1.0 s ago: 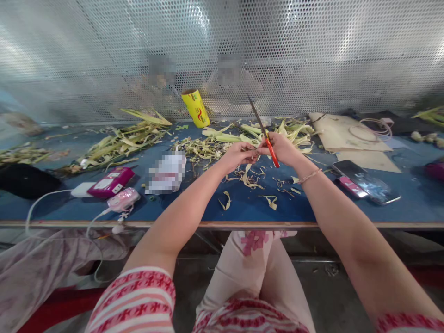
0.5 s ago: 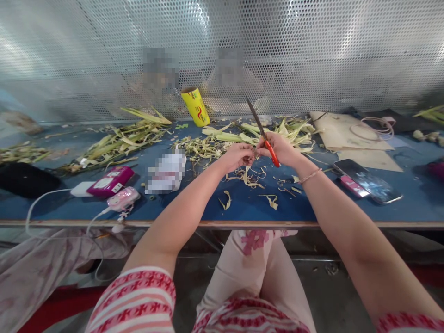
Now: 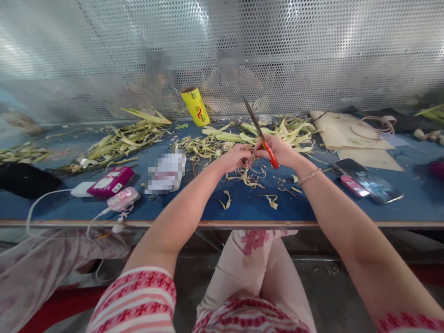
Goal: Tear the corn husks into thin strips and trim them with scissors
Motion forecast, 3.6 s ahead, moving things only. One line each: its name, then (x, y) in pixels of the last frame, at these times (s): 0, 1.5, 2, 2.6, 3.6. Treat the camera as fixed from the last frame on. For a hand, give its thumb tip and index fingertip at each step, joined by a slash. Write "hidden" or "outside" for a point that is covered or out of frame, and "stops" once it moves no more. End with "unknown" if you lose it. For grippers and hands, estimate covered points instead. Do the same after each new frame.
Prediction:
red-handled scissors: (262, 137) (274, 126) (278, 125) (281, 122) (280, 122)
thin corn husk strip: (252, 154) (256, 143) stops
left hand: (252, 160)/(251, 157) (254, 142)/(252, 143) (257, 151)/(254, 143) (259, 147)/(255, 147) (254, 146)/(254, 146)
right hand: (252, 156)/(257, 150) (254, 141)/(266, 138) (256, 136)/(270, 134) stops

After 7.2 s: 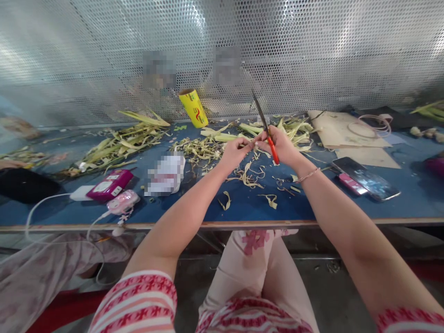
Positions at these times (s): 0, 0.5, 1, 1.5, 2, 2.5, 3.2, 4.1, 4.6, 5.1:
red-handled scissors: (268, 131) (266, 136) (265, 136) (266, 134) (265, 135) (269, 132) (271, 162) stops
left hand: (254, 145)/(250, 150) (253, 146)/(249, 152) (255, 149)/(253, 152) (255, 151)/(254, 153) (255, 150)/(253, 153) (249, 146)/(250, 143) (251, 149)/(247, 146) (261, 152)/(255, 151) (261, 148)/(256, 151) (253, 154)/(254, 148)
right hand: (254, 144)/(262, 140) (256, 150)/(260, 144) (256, 148)/(262, 143) (256, 147)/(262, 143) (253, 146)/(261, 142) (263, 144)/(275, 143) (254, 150)/(252, 142) (251, 142)/(256, 143) (249, 143)/(252, 145) unknown

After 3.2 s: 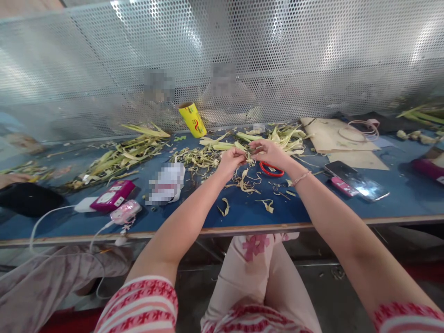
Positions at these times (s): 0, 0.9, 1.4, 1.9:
left hand: (248, 157)/(244, 154) (257, 159)/(251, 158) (256, 155)/(252, 158) (249, 161)/(250, 155)

